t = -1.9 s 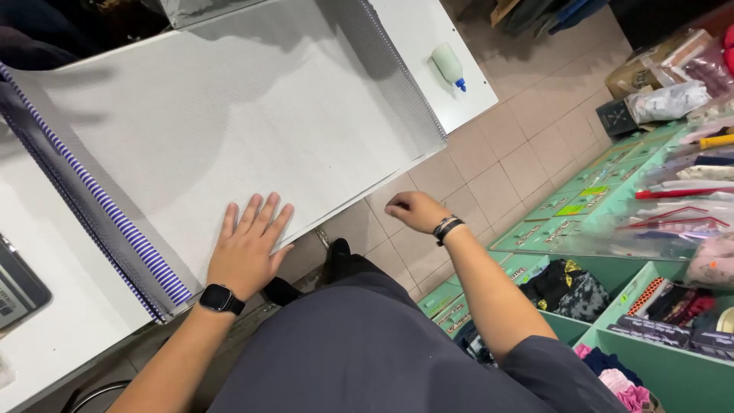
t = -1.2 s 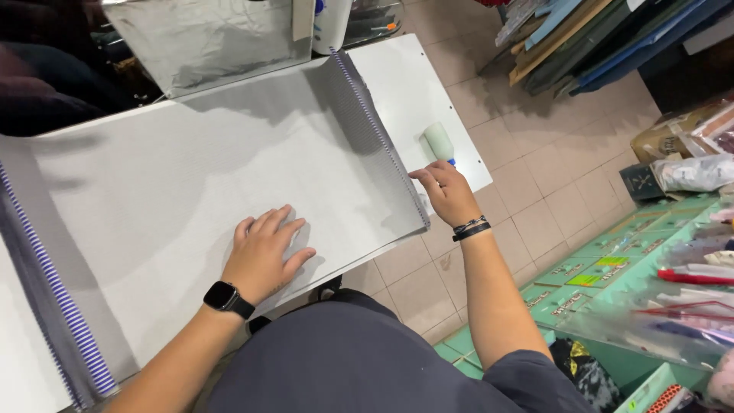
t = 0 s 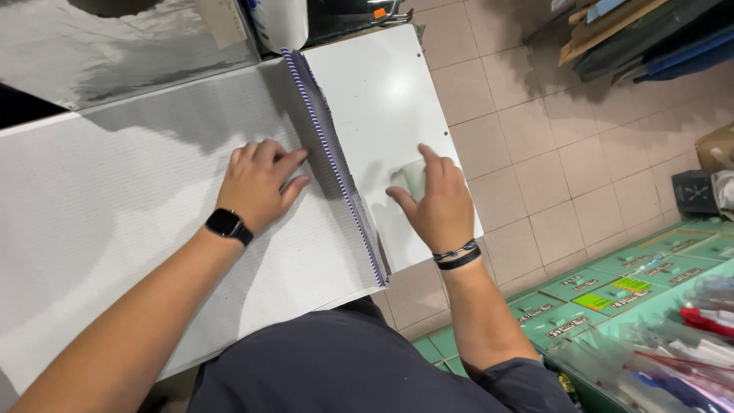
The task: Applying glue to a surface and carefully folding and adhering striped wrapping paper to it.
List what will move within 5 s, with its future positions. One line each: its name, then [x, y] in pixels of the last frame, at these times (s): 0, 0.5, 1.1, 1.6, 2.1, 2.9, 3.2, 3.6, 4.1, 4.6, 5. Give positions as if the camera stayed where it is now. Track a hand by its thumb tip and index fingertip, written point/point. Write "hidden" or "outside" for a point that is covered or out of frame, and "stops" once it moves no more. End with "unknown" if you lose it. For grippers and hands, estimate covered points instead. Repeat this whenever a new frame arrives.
white glue bottle with blue nozzle: [415, 180] [385, 93] [328, 23] [339, 46] [363, 107] [401, 217] [409, 240] [440, 247] [316, 288] [47, 411] outside
blue-and-white striped wrapping paper sheet: [161, 218] [161, 218] [161, 218] [161, 218] [161, 218] [161, 218] [161, 218] [161, 218] [161, 218] [104, 271] [77, 286]
left hand: [305, 179]/[303, 156] [340, 154]/[320, 82] [338, 160]/[309, 110] [335, 159]/[306, 107] [336, 155]/[305, 106] [337, 151]/[305, 102] [338, 149]/[300, 107] [327, 154]/[312, 110] [155, 297]/[146, 269] outside outside
right hand: [392, 190]/[424, 148] [367, 104]/[389, 108] [303, 29]/[322, 17] [315, 55]/[329, 54] [340, 116]/[356, 117] [379, 226]/[389, 221] [386, 250]/[398, 241] [439, 261]/[422, 238] [298, 325]/[305, 269] outside/[28, 398] outside

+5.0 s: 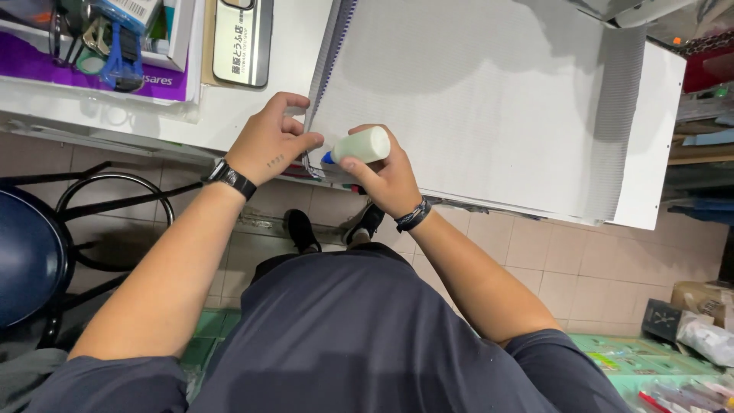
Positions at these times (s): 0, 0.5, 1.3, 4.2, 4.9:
white glue bottle with blue nozzle: [359, 147] [338, 150] [402, 164] [643, 179] [642, 177]
blue-and-white striped wrapping paper sheet: [464, 92] [458, 85] [470, 88] hidden [499, 90]
right hand: [342, 160]/[354, 133] [320, 166]/[332, 136] [380, 175]/[395, 153] [637, 171]/[646, 186] [444, 117]/[444, 105]

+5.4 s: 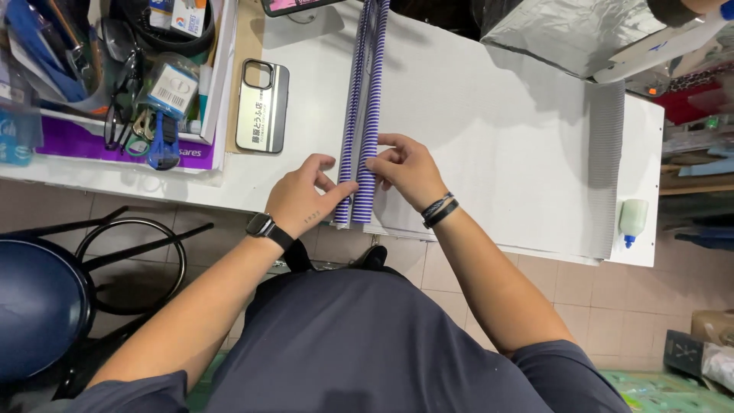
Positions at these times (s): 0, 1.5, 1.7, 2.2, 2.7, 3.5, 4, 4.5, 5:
blue-and-white striped wrapping paper sheet: [482, 132] [528, 145] [524, 146] [525, 146] [524, 146] [521, 139] [519, 152] stops
left hand: [354, 184]/[331, 163] [477, 231]/[493, 231] [471, 234]/[493, 234] [469, 234]/[495, 237] [469, 232]/[494, 236] [469, 263]/[489, 233] [413, 257]/[429, 217] [430, 243]/[433, 193] [432, 152]/[438, 118]
right hand: [368, 165]/[375, 143] [500, 193]/[508, 173] [497, 192]/[503, 177] [498, 193]/[501, 184] [499, 192]/[502, 183] [497, 193]/[512, 180] [477, 203]/[482, 185] [418, 230]/[450, 208] [419, 232]/[452, 210]

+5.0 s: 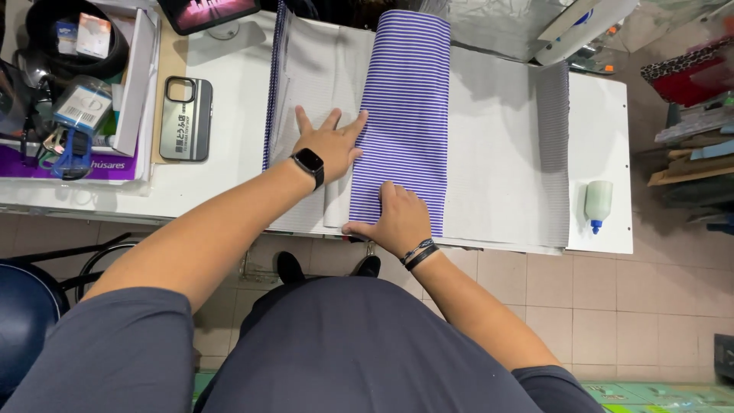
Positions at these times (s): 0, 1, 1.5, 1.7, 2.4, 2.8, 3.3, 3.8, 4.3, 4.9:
blue-and-white striped wrapping paper sheet: [445, 135] [447, 139] [456, 134] [434, 141] [427, 142] [430, 143] [428, 142] [427, 133] [422, 135] [420, 133]
left hand: [359, 149]/[365, 115] [372, 56]/[369, 17] [378, 109]/[354, 57] [358, 130]/[348, 91] [347, 127]/[351, 101] [347, 128]/[352, 101] [357, 128]/[347, 84] [444, 194]/[443, 204] [430, 202]/[422, 212] [429, 203]/[420, 210]
right hand: [346, 228]/[383, 205] [344, 236]/[386, 209] [401, 234]/[412, 229] [472, 243]/[469, 251] [541, 251]/[545, 244] [544, 241]/[543, 240] [486, 232]/[484, 231] [451, 234]/[451, 234] [441, 240]/[446, 234] [443, 223]/[461, 193]

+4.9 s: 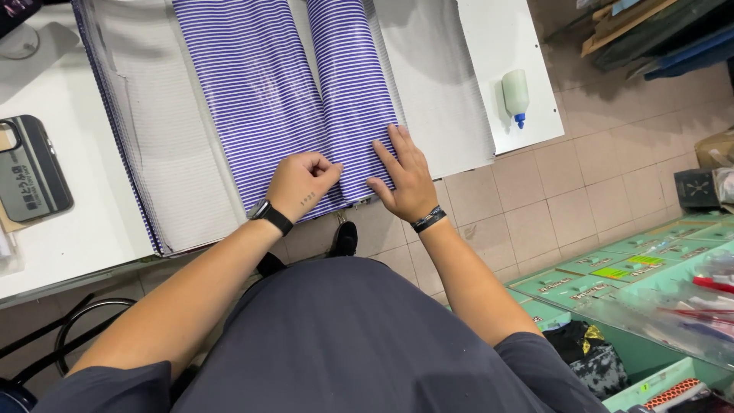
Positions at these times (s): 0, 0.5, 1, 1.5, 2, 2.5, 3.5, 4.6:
left hand: [339, 166]/[335, 176] [338, 170]/[333, 181] [349, 185]/[335, 183] [353, 194]/[341, 190] [357, 195]/[371, 179] [367, 177]/[405, 175] [375, 181]/[415, 179] [384, 187]/[387, 176]
right hand: [365, 179]/[372, 141] [360, 176]/[369, 135] [360, 179]/[369, 135] [361, 181]/[368, 137] [411, 165]/[413, 132] [404, 152]/[423, 109] [346, 3]/outside outside

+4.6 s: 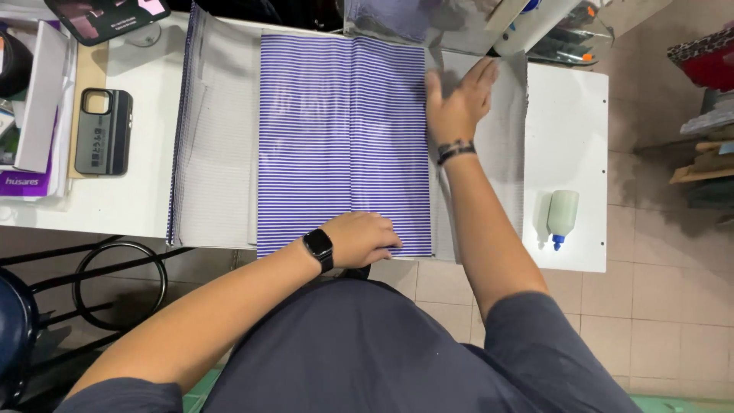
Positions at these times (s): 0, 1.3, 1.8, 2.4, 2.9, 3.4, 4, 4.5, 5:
blue-and-white striped wrapping paper sheet: [344, 143] [345, 150] [342, 151] [340, 150] [345, 159] [394, 204] [508, 294] [484, 349] [461, 275]
left hand: [389, 254]/[398, 243] [388, 134]/[375, 87] [380, 93]/[362, 46] [349, 70]/[338, 41] [339, 59]/[333, 52] [342, 139]/[347, 125] [505, 263]/[508, 257] [474, 307]/[461, 299] [435, 296]/[424, 288]
right hand: [431, 76]/[485, 63] [395, 232]/[416, 187] [393, 227]/[421, 188] [427, 272]/[446, 268] [387, 269]/[380, 278] [407, 272]/[406, 268] [526, 367]/[529, 362] [496, 397]/[497, 397] [474, 314]/[476, 308]

